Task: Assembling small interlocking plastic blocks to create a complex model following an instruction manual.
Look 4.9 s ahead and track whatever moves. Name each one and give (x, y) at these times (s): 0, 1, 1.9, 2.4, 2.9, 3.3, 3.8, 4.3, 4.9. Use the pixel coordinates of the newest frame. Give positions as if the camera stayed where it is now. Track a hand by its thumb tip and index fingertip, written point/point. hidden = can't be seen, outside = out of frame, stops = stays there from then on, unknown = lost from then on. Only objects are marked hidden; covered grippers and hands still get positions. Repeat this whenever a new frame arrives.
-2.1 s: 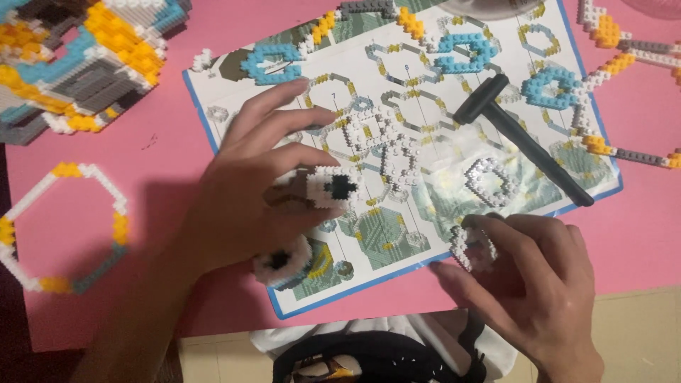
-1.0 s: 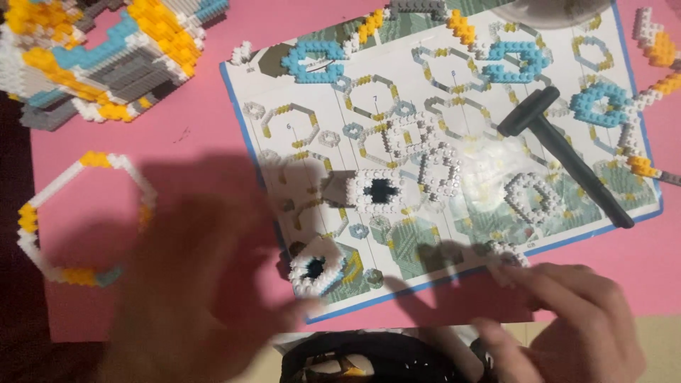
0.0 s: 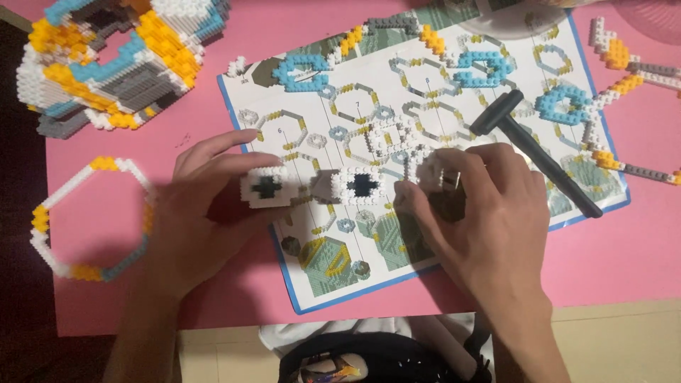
small white block ring: (491, 254) (491, 254) (491, 254) (491, 254) (491, 254) (491, 254) (490, 255) (485, 259) (478, 277)
small white block ring with straight sides: (428, 171) (421, 287) (421, 286) (422, 284) (431, 276) (436, 278) (440, 285) (437, 299) (411, 277)
left hand: (280, 217)/(272, 163) (405, 298)/(400, 272) (411, 299)/(400, 273) (410, 294)/(402, 271) (416, 294)/(411, 262) (413, 287)/(421, 252) (437, 303)/(435, 250) (428, 319)/(424, 286) (412, 305)/(398, 257)
right hand: (404, 187)/(442, 164) (413, 327)/(434, 255) (416, 315)/(442, 280) (417, 313)/(441, 278) (416, 308)/(456, 289) (474, 286)/(516, 267) (472, 282)/(510, 255) (477, 293)/(504, 260) (477, 319)/(491, 265)

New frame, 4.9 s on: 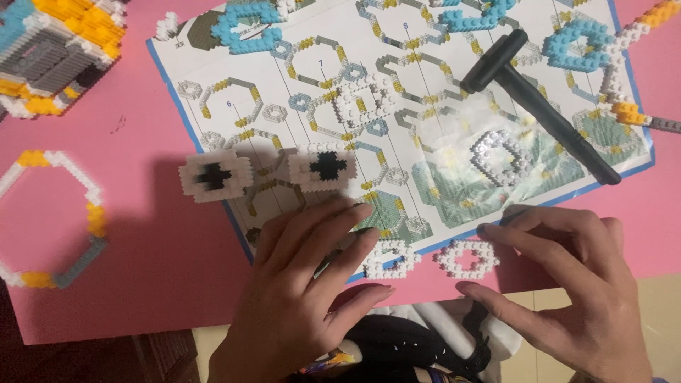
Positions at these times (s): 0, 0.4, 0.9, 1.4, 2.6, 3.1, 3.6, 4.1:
small white block ring: (466, 259) (469, 261) (452, 255) (456, 252) (471, 301) (457, 323) (457, 327) (455, 340)
left hand: (391, 291)/(374, 238) (387, 281)/(379, 242) (389, 285)/(378, 241) (387, 282)/(376, 244) (426, 341)/(413, 296) (438, 332)/(447, 329) (447, 348)/(446, 336) (441, 350)/(438, 327)
right hand: (470, 297)/(488, 237) (474, 296)/(493, 244) (452, 296)/(470, 232) (462, 292)/(475, 235) (465, 326)/(500, 285) (460, 362)/(475, 306) (491, 331)/(492, 329) (484, 361)/(480, 349)

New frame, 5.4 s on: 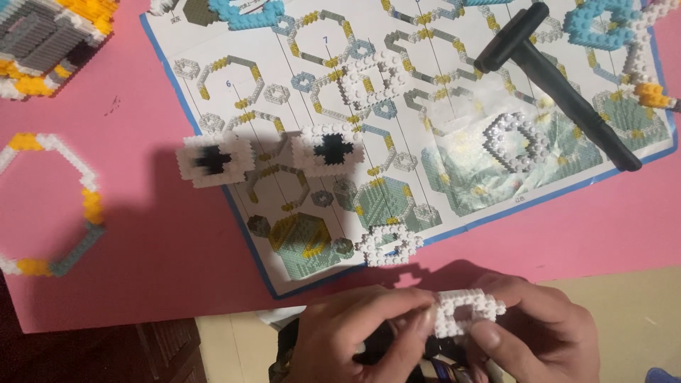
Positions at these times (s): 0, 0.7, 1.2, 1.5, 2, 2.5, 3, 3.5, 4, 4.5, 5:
small white block ring: (467, 311) (536, 282) (512, 259) (504, 246) (508, 240) stops
small white block ring with straight sides: (390, 245) (399, 251) (399, 253) (399, 253) (402, 272) (444, 305) (440, 300) (441, 299) (447, 324) (413, 314) (417, 270)
left hand: (424, 329)/(428, 308) (391, 273)/(375, 236) (393, 274)/(380, 231) (394, 273)/(382, 229) (409, 300)/(381, 249) (422, 325)/(410, 312) (418, 321)/(399, 325) (420, 317)/(404, 327) (437, 353)/(419, 326) (413, 333)/(391, 318) (415, 304)/(404, 267)
right hand: (478, 334)/(471, 320) (536, 297)/(543, 288) (520, 264)/(542, 259) (516, 254)/(553, 248) (415, 300)/(424, 275) (479, 318)/(474, 300) (475, 342)/(473, 313) (471, 335)/(470, 320) (469, 347)/(465, 328) (592, 347)/(579, 340) (620, 224)/(607, 233)

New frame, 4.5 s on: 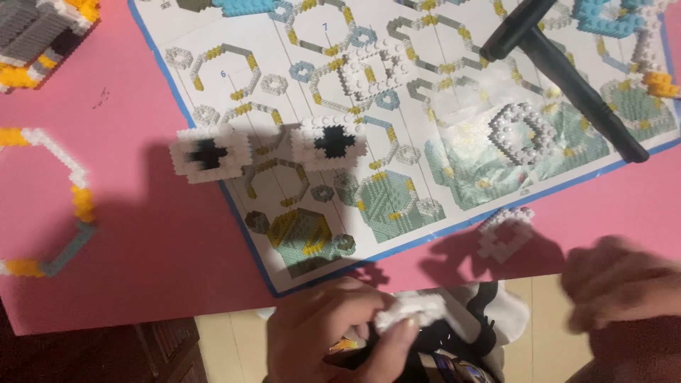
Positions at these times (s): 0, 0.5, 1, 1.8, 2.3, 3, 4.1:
small white block ring with straight sides: (411, 312) (411, 267) (396, 247) (403, 280) (444, 310) (459, 318) (464, 315)
left hand: (411, 331)/(388, 316) (413, 302)/(401, 264) (388, 250)/(393, 243) (400, 301)/(395, 290) (437, 330)/(435, 337) (456, 340)/(446, 330) (460, 335)/(461, 331)
right hand: (595, 342)/(581, 334) (622, 215)/(609, 224) (500, 278)/(551, 213) (563, 242)/(591, 212) (573, 271)/(584, 241) (483, 357)/(497, 309) (598, 323)/(593, 301)

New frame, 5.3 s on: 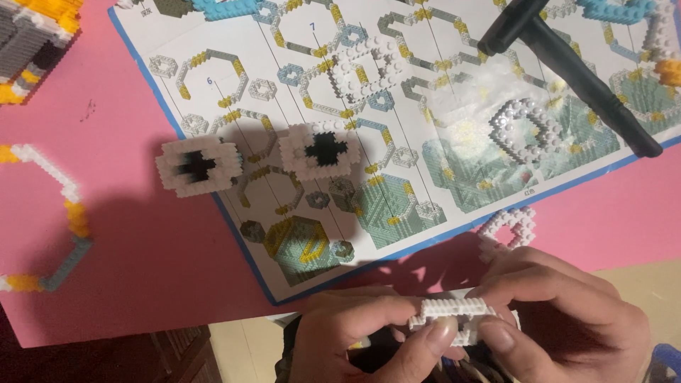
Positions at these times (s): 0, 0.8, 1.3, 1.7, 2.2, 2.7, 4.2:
small white block ring with straight sides: (453, 320) (453, 317) (452, 309) (453, 311) (421, 298) (325, 256) (336, 289)
left hand: (438, 342)/(434, 329) (436, 340)/(433, 330) (432, 333)/(411, 301) (432, 338)/(424, 312) (396, 319)/(395, 305) (309, 259)/(305, 262) (315, 287)/(292, 282)
right hand: (485, 330)/(481, 315) (499, 329)/(493, 319) (506, 323)/(499, 314) (500, 325)/(495, 311) (459, 299)/(461, 300) (526, 269)/(512, 268) (543, 245)/(516, 259)

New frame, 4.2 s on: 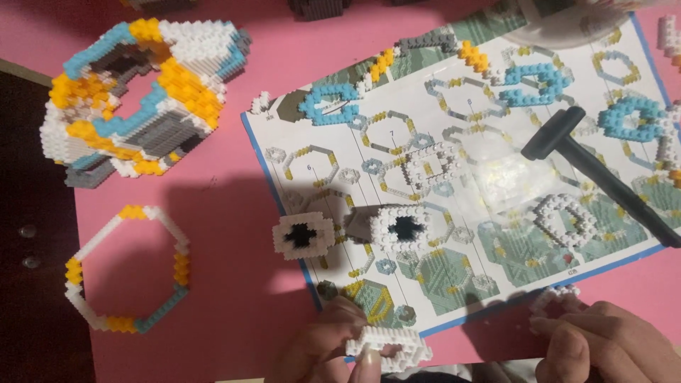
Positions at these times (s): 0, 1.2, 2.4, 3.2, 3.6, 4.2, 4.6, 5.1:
small white block ring: (555, 305) (555, 305) (555, 305) (555, 305) (555, 305) (555, 305) (582, 327) (552, 334)
small white block ring with straight sides: (389, 348) (398, 352) (425, 368) (439, 374) (436, 347) (399, 322) (400, 318) (396, 315)
left hand: (368, 346)/(354, 338) (358, 365)/(391, 350) (403, 380)/(397, 362) outside/(411, 372) (405, 360)/(396, 326) outside/(397, 320) outside/(412, 309) outside/(412, 317)
right hand: (567, 318)/(546, 330) (569, 322)/(545, 337) (562, 319)/(543, 330) (474, 369)/(458, 338) (418, 359)/(434, 320) (542, 353)/(603, 318) (526, 337)/(594, 312) (521, 366)/(533, 302)

